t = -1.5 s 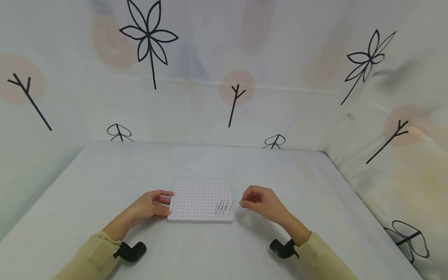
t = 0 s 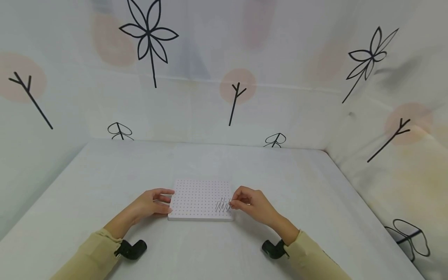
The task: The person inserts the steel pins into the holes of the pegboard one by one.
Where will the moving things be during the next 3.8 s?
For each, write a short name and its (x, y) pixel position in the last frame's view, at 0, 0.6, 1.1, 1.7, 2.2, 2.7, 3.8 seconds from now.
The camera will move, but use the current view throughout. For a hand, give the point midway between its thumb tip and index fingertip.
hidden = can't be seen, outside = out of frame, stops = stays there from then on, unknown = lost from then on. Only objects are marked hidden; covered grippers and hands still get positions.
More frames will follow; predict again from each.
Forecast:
thin steel pin: (230, 204) (228, 204) (228, 204) (227, 205) (236, 200) (249, 207) (251, 210)
right hand: (238, 204) (238, 205) (238, 204) (236, 207) (243, 204) (257, 207) (260, 210)

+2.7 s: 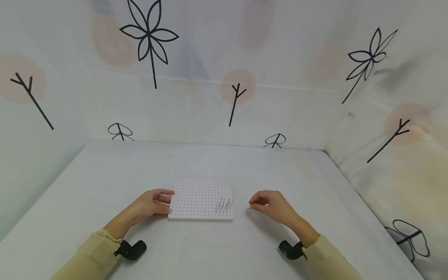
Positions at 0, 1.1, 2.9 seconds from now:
thin steel pin: (249, 208) (251, 210) (233, 205)
right hand: (257, 207) (260, 211) (240, 205)

